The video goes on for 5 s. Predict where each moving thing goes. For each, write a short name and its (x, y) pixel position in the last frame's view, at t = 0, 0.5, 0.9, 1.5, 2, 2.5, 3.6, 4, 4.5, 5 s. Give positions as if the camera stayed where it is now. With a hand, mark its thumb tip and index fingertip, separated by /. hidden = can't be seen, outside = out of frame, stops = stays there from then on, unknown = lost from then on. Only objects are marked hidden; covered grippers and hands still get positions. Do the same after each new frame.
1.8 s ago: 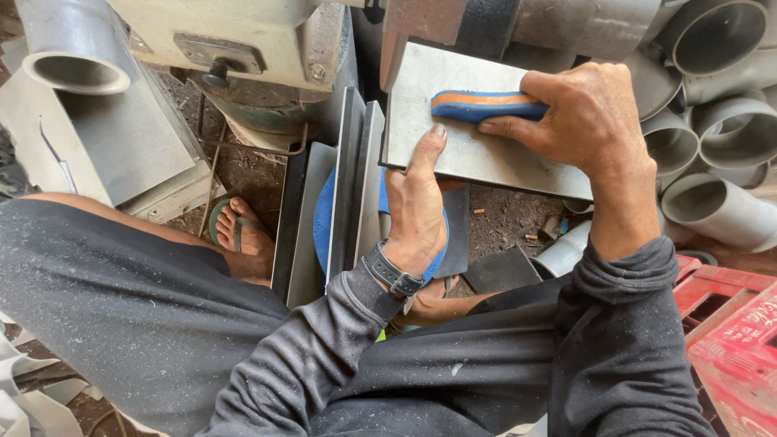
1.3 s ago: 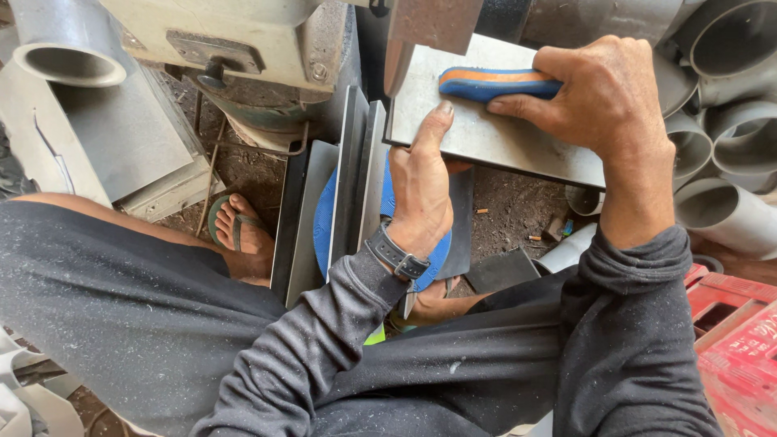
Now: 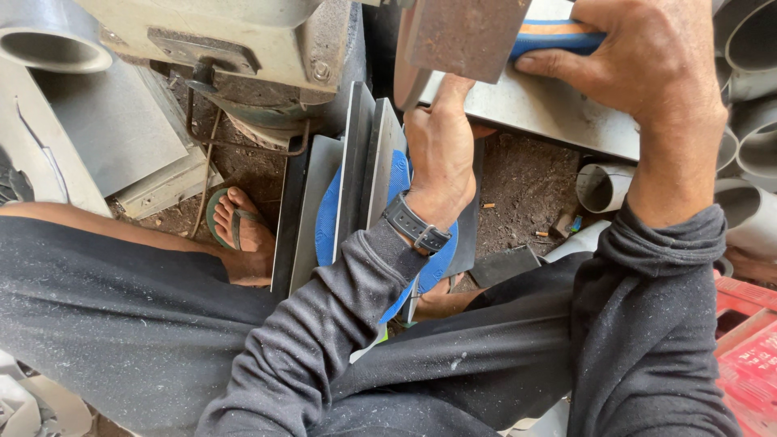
grey plastering float with blue and orange handle: (534, 67) (526, 79) (523, 121) (498, 248) (506, 257) (536, 160) (539, 62) (535, 69) (543, 156) (519, 264)
left hand: (465, 69)/(463, 52) (457, 86)/(465, 81) (453, 129)/(461, 120) (480, 189)/(477, 175) (483, 204)/(483, 186) (466, 163)/(472, 147) (468, 71)/(469, 56) (464, 80)/(477, 75) (475, 168)/(487, 152) (501, 215)/(500, 190)
right hand: (537, 67)/(595, 46) (525, 82)/(593, 67) (513, 122)/(584, 110) (488, 254)/(535, 246) (492, 275)/(532, 263) (502, 161)/(568, 156) (522, 59)/(593, 47) (515, 69)/(579, 52) (522, 154)/(593, 147) (502, 286)/(545, 263)

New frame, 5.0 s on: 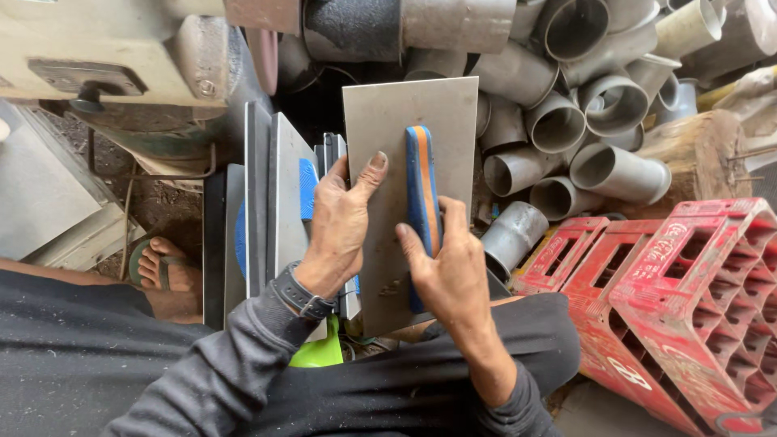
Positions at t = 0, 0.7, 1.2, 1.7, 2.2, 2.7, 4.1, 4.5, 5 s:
grey plastering float with blue and orange handle: (410, 204) (398, 208) (376, 193) (379, 176) (411, 103) (410, 52) (405, 75) (389, 34) (381, 3)
left hand: (378, 159)/(383, 149) (360, 123)/(375, 122) (330, 88)/(350, 98) (326, 80)/(347, 93) (331, 65)/(356, 83) (330, 72)/(356, 86) (326, 90)/(349, 103) (331, 79)/(354, 89) (367, 119)/(374, 105)
right hand: (400, 225)/(433, 200) (399, 218)/(425, 189) (374, 198)/(394, 169) (384, 181)/(400, 148) (424, 111)/(428, 73) (430, 66)/(437, 41) (454, 73)/(426, 50) (432, 14)/outside outside

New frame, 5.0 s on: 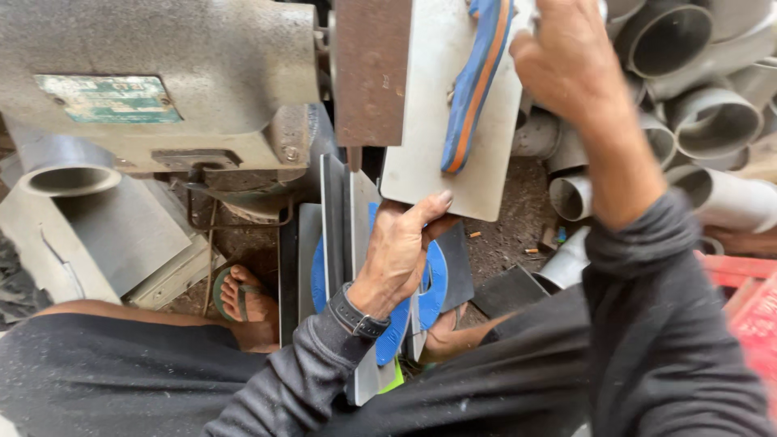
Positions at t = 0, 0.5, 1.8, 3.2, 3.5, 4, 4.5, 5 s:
grey plastering float with blue and orange handle: (461, 85) (513, 211) (482, 173) (485, 113) (488, 110) (487, 155) (484, 179) (481, 162)
left hand: (444, 200)/(448, 179) (478, 259)/(465, 228) (419, 203)/(431, 187) (422, 137)/(430, 127) (422, 134)/(427, 120) (418, 177)/(431, 167) (418, 211)/(431, 197) (416, 191)/(428, 179)
right hand: (519, 33)/outside (519, 182)/(523, 177) (438, 171)/(477, 153) (455, 103)/(491, 90) (454, 100)/(490, 85) (442, 147)/(487, 130) (438, 178)/(489, 161) (436, 157)/(481, 137)

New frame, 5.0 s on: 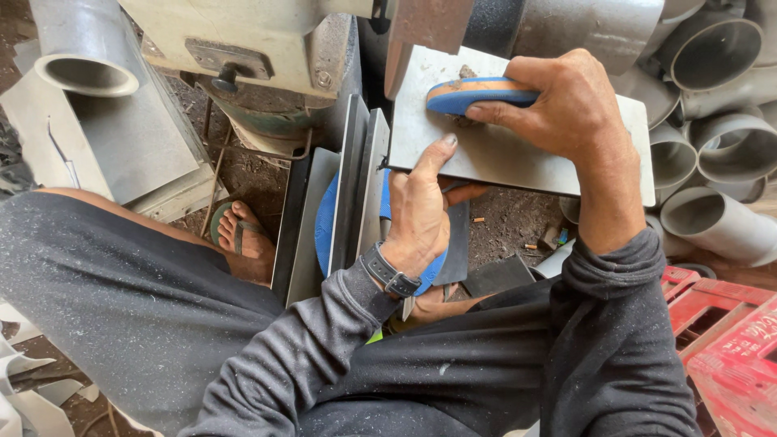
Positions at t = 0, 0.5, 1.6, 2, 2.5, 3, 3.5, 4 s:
grey plastering float with blue and orange handle: (520, 124) (524, 93) (527, 93) (539, 152) (495, 254) (497, 251) (470, 232) (466, 216)
left hand: (447, 141)/(459, 135) (453, 106)/(464, 104) (451, 107)/(464, 106) (459, 157)/(468, 147) (469, 189)/(453, 174) (467, 190)/(471, 180) (445, 122)/(458, 125) (433, 109)/(448, 113)
right hand: (473, 112)/(525, 99) (483, 78)/(535, 71) (479, 80)/(524, 67) (494, 133)/(545, 132) (489, 254)/(527, 225) (490, 246)/(533, 216) (472, 207)/(498, 178) (466, 187)/(490, 160)

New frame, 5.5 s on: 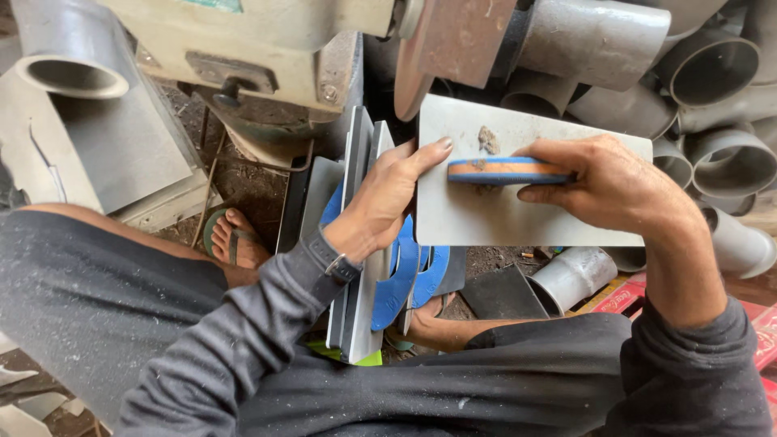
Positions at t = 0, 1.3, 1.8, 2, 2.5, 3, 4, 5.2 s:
grey plastering float with blue and orange handle: (534, 175) (542, 48) (537, 53) (554, 136) (514, 224) (476, 209) (475, 258) (475, 258)
grey plastering float with blue and orange handle: hidden hidden hidden hidden hidden hidden (519, 382) outside
left hand: (443, 142)/(458, 146) (477, 113)/(492, 126) (494, 160)/(500, 152) (513, 230)/(503, 219) (500, 374)/(486, 358) (472, 364)/(464, 352) (515, 328)/(513, 316) outside
right hand: (524, 196)/(523, 166) (588, 56)/(534, 44) (587, 32)/(568, 11) (594, 84)/(583, 84) (525, 209)/(513, 205) (479, 209)/(483, 194) (550, 418)/outside outside

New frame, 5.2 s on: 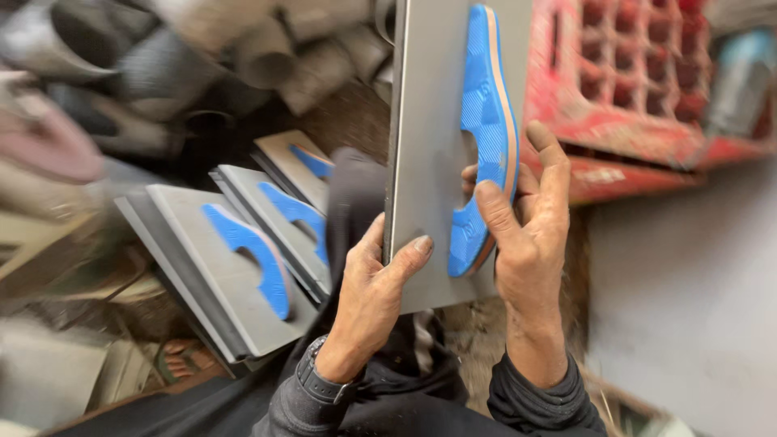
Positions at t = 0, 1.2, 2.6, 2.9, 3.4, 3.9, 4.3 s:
grey plastering float with blue and orange handle: (461, 146) (217, 170) (174, 123) (157, 104) (140, 79) (143, 65) (155, 57)
left hand: (425, 238)/(428, 213) (285, 258)/(290, 235) (234, 201)/(250, 185) (213, 178)/(232, 165) (189, 143)/(211, 134) (167, 111)/(181, 101) (149, 82)/(167, 73)
right hand: (485, 182)/(518, 131) (210, 182)/(198, 118) (154, 116)/(125, 62) (139, 92)/(106, 42) (110, 56)/(96, 44) outside/(136, 9) outside

